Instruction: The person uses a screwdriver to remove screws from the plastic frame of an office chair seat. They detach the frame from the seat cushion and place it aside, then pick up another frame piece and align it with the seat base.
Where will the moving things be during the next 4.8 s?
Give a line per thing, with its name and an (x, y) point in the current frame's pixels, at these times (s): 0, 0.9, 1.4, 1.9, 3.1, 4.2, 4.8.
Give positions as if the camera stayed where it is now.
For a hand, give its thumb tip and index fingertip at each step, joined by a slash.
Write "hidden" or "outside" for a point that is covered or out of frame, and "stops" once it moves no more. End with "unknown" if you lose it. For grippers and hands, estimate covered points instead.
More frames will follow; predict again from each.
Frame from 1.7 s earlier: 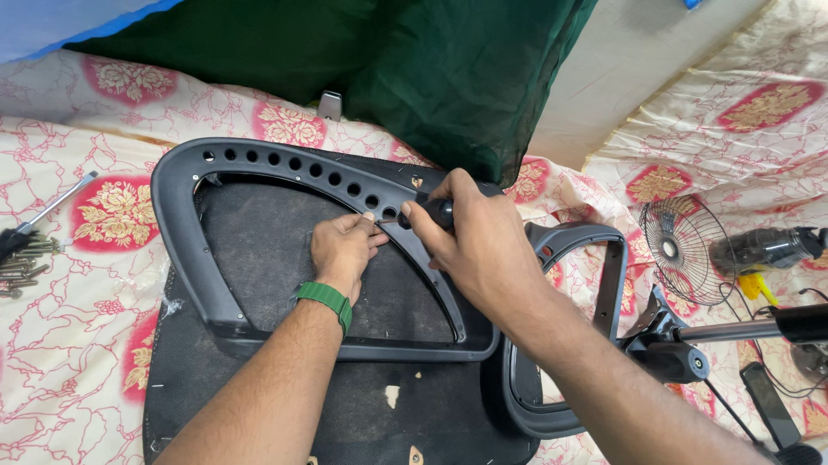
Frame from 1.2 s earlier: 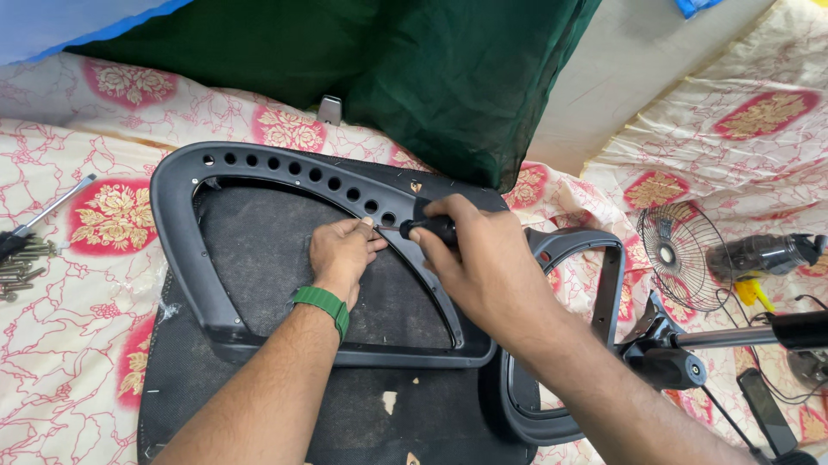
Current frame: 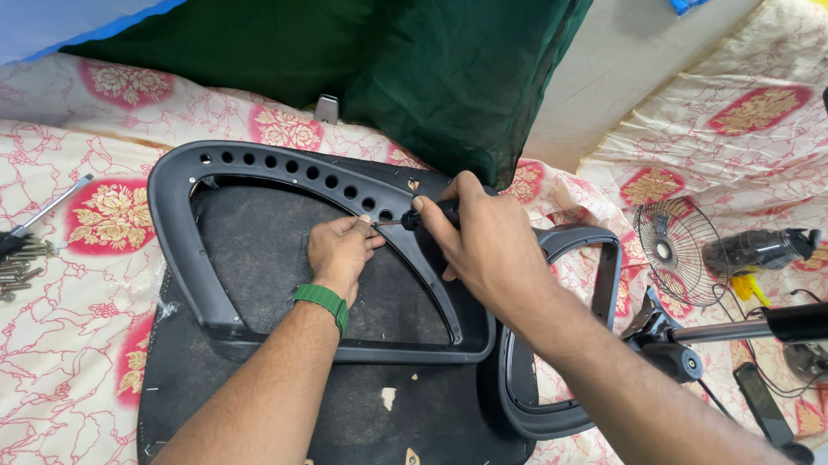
black-handled screwdriver: (422, 218) (422, 214) (411, 216) (390, 225) (472, 225) (501, 275) (498, 275)
black plastic armrest frame with holes: (321, 186) (323, 188) (319, 188) (318, 186) (323, 186) (340, 192) (340, 192)
left hand: (367, 218)/(372, 222) (366, 219)/(371, 222) (363, 219)/(370, 222) (365, 217)/(373, 221) (370, 220)/(369, 228) (351, 278)/(344, 278) (369, 281)/(364, 283)
right hand: (430, 216)/(455, 216) (431, 215)/(456, 210) (398, 226)/(431, 209) (396, 245)/(399, 218) (486, 227)/(488, 211) (532, 270)/(525, 267) (530, 269)/(523, 268)

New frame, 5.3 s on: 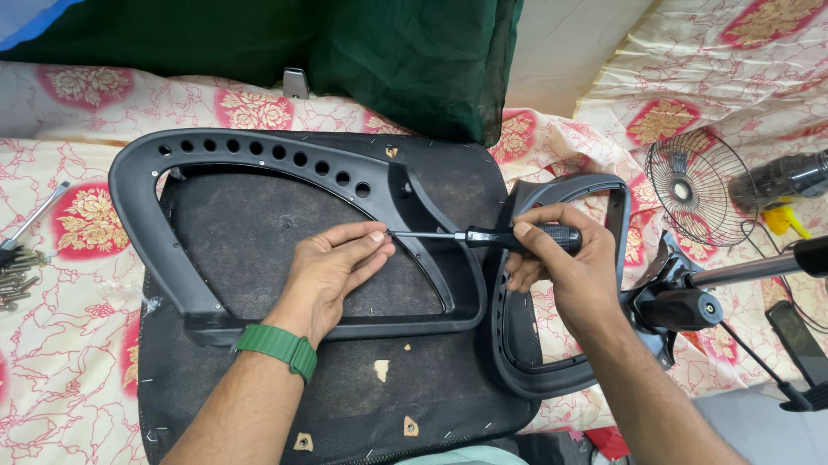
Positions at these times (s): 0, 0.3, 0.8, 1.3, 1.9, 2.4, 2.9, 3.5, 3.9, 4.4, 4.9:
black-handled screwdriver: (486, 238) (491, 240) (513, 245) (508, 244) (499, 246) (497, 243) (494, 244) (494, 243) (491, 241) (486, 238) (482, 239)
left hand: (375, 236)/(383, 229) (385, 240)/(392, 232) (418, 253)/(424, 240) (426, 248)/(429, 241) (422, 249)/(427, 234) (423, 250)/(422, 245) stops
right hand: (523, 228)/(518, 225) (530, 229)/(525, 226) (536, 237)/(535, 231) (520, 242)/(524, 234) (512, 245)/(516, 238) (509, 242)/(513, 237) (505, 241)/(513, 236) (505, 239)/(511, 234) (501, 235)/(509, 231) (496, 234)/(503, 229) (492, 234)/(502, 231)

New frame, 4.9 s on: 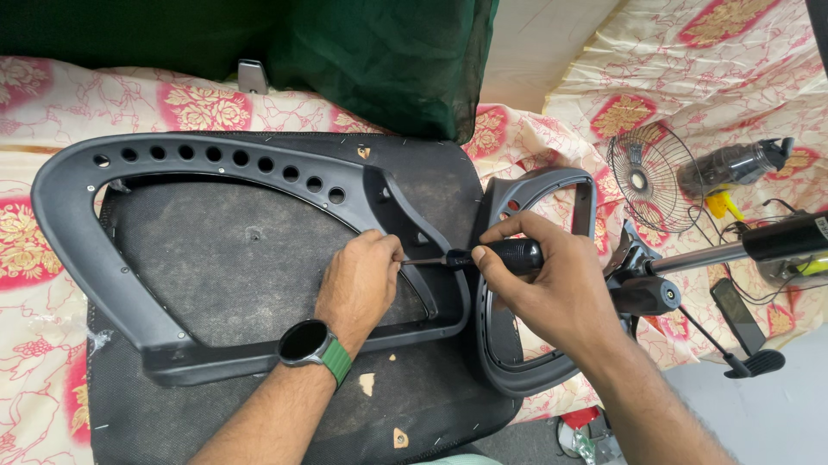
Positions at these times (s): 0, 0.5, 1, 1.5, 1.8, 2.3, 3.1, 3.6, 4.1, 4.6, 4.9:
black-handled screwdriver: (468, 258) (465, 255) (465, 254) (464, 255) (464, 256) (463, 255) (458, 255) (460, 253) (461, 247) (462, 248) (451, 250)
right hand: (480, 254)/(488, 249) (470, 250)/(483, 247) (471, 254)/(482, 243) (472, 254)/(486, 243) (471, 253)/(486, 242) (468, 252)/(483, 244) (461, 252)/(476, 244) (460, 250)/(476, 244) (474, 241)/(485, 214) (449, 245)/(468, 233) (443, 261)/(447, 221)

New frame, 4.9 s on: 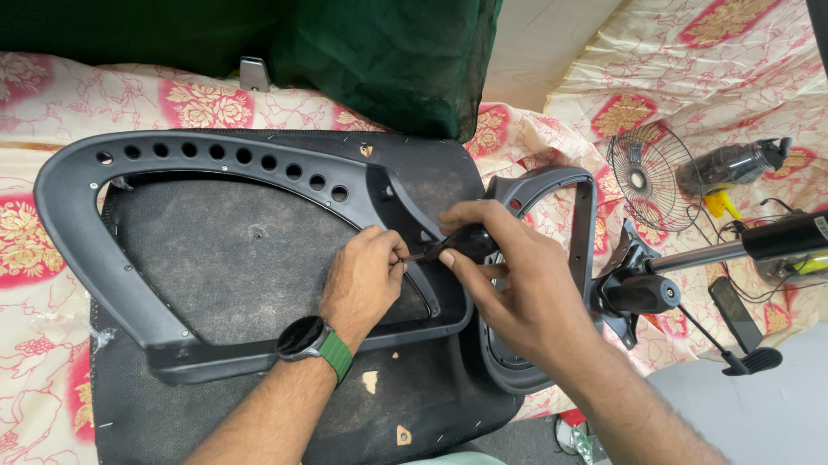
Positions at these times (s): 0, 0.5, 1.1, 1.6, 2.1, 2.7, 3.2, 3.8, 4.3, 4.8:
black-handled screwdriver: (455, 245) (450, 244) (457, 244) (451, 261) (462, 253) (448, 245) (445, 254) (442, 260) (448, 248) (449, 254)
right hand: (447, 257)/(452, 217) (448, 253)/(440, 212) (456, 260)/(481, 237) (457, 284)/(444, 246) (444, 255)/(468, 232) (452, 231)/(484, 228) (454, 240)/(484, 248) (459, 246)/(484, 266) (443, 250)/(459, 231) (458, 276)/(455, 242)

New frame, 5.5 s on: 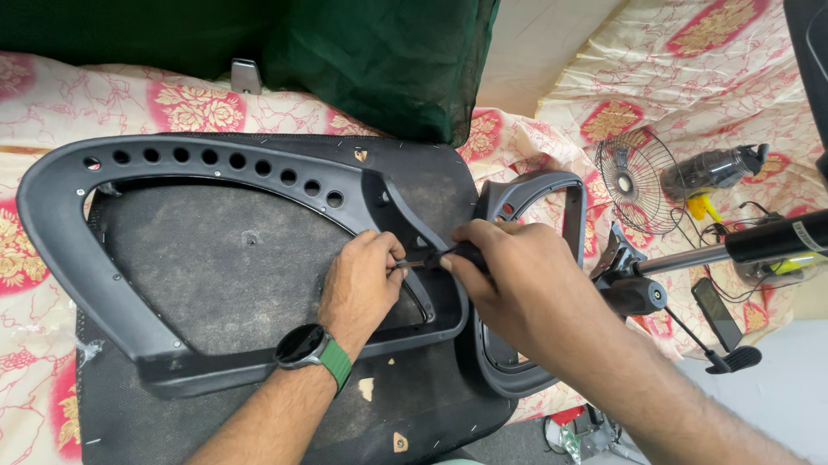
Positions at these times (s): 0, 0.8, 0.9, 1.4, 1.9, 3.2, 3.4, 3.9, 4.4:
black-handled screwdriver: (448, 258) (445, 262) (451, 267) (426, 270) (423, 279) (433, 314) (407, 314) (297, 295) (264, 299)
black plastic armrest frame with holes: (274, 182) (276, 183) (281, 184) (281, 183) (276, 183) (274, 181) (274, 181) (271, 180) (256, 183)
left hand: (404, 273)/(398, 258) (406, 274)/(400, 257) (405, 274)/(400, 257) (405, 278)/(401, 257) (407, 278)/(401, 257) (365, 329)/(358, 322) (347, 303)/(339, 300) (157, 270)/(156, 263) (133, 282)/(130, 274)
right hand: (446, 262)/(459, 243) (431, 279)/(446, 247) (450, 293)/(454, 255) (455, 288)/(448, 278) (441, 302)/(451, 295) (427, 331)/(432, 294) (398, 334)/(415, 300) (297, 319)/(309, 289) (261, 322)/(277, 291)

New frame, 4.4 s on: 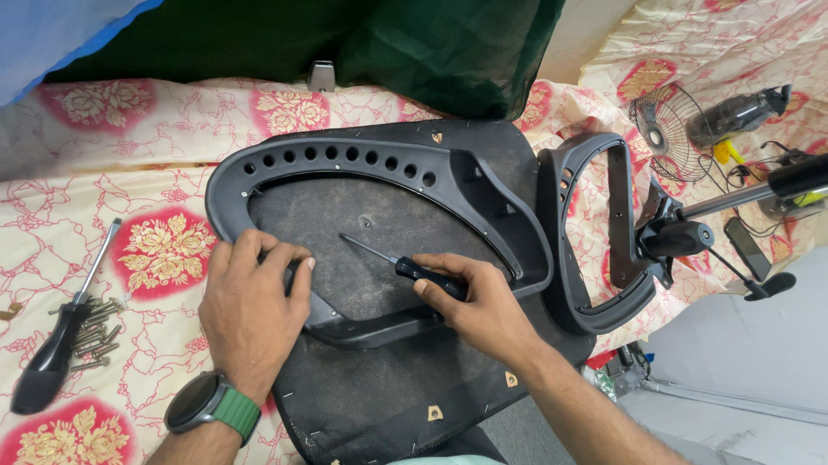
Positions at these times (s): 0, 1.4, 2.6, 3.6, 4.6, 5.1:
black-handled screwdriver: (409, 269) (380, 271) (385, 269) (382, 272) (362, 263) (349, 259)
left hand: (307, 265)/(303, 259) (286, 276)/(282, 269) (288, 264)/(239, 229) (271, 243)/(255, 229) (285, 261)/(230, 223) (284, 263)/(232, 223)
right hand: (416, 287)/(413, 262) (389, 293)/(387, 265) (390, 291)/(389, 262) (391, 296)/(388, 264) (370, 286)/(359, 247) (374, 284)/(350, 252)

